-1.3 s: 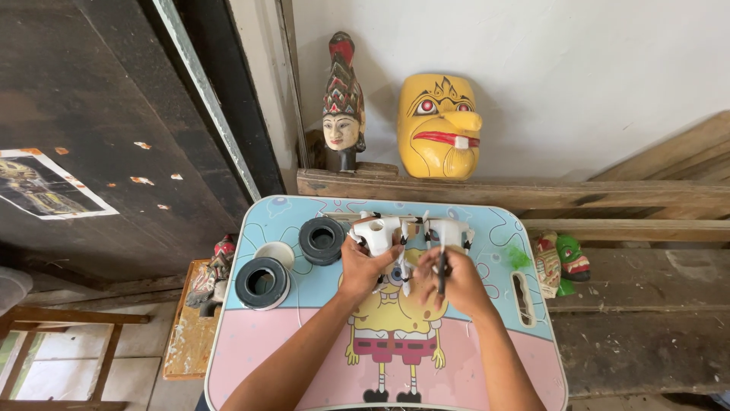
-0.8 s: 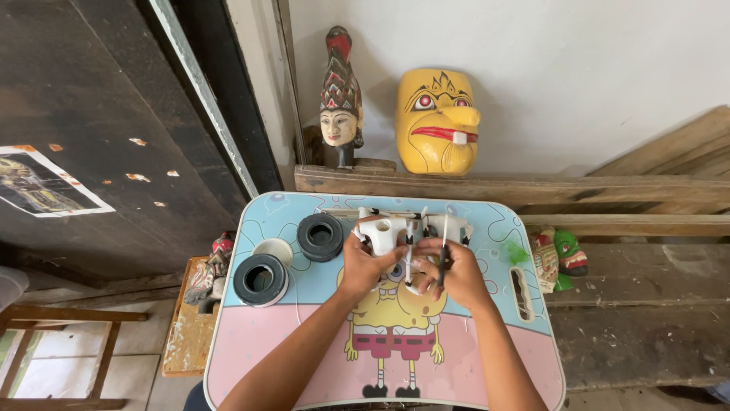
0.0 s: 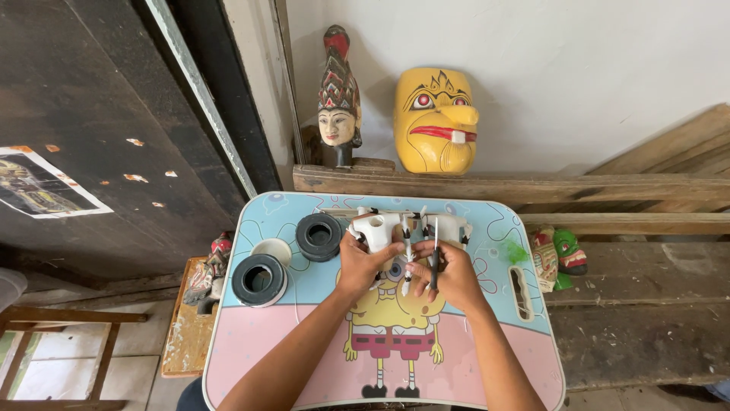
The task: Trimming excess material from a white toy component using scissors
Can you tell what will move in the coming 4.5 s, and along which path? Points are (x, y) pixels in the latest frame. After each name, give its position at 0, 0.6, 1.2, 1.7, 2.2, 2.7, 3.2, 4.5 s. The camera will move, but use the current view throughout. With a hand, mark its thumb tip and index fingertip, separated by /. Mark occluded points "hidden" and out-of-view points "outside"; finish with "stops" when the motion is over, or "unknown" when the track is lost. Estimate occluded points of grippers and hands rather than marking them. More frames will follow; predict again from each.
black-handled scissors: (435, 259) (455, 254) (448, 265) (446, 271) (460, 261) (462, 253) (463, 251) (436, 262)
white puppet torso with jointed arms: (378, 234) (408, 239) (416, 251) (420, 252) stops
left hand: (406, 246)/(384, 221) (410, 255)/(406, 232) (423, 265)/(422, 226) (425, 271)/(415, 228) (421, 270)/(419, 239) (408, 251)/(407, 245) (405, 244)/(407, 236) (406, 252)/(410, 251)
right hand: (408, 267)/(411, 251) (425, 246)/(442, 222) (419, 250)/(427, 237) (422, 249)/(425, 242) (441, 240)/(447, 239) (448, 236)/(453, 236) (450, 235)/(453, 236) (418, 253)/(415, 248)

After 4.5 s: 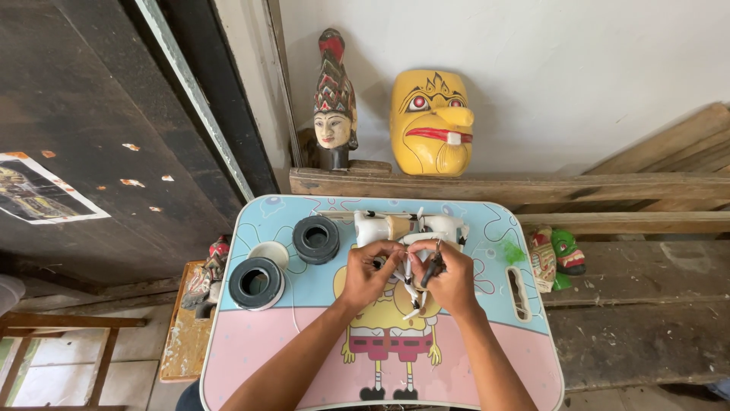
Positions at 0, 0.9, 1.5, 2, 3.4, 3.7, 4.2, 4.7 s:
black-handled scissors: (432, 264) (426, 265) (427, 263) (437, 266) (443, 262) (443, 261) (418, 279) (415, 271)
left hand: (402, 254)/(407, 253) (407, 257)/(410, 255) (409, 259)/(412, 258) (405, 253)/(409, 253) (407, 255)/(408, 241) (403, 251)/(406, 240) (394, 242)/(400, 237) (393, 241)/(400, 234)
right hand: (414, 254)/(412, 249) (410, 259)/(413, 252) (410, 262)/(413, 255) (418, 257)/(420, 252) (416, 252)/(420, 248) (418, 253)/(422, 249) (449, 277)/(413, 302) (439, 258)/(408, 283)

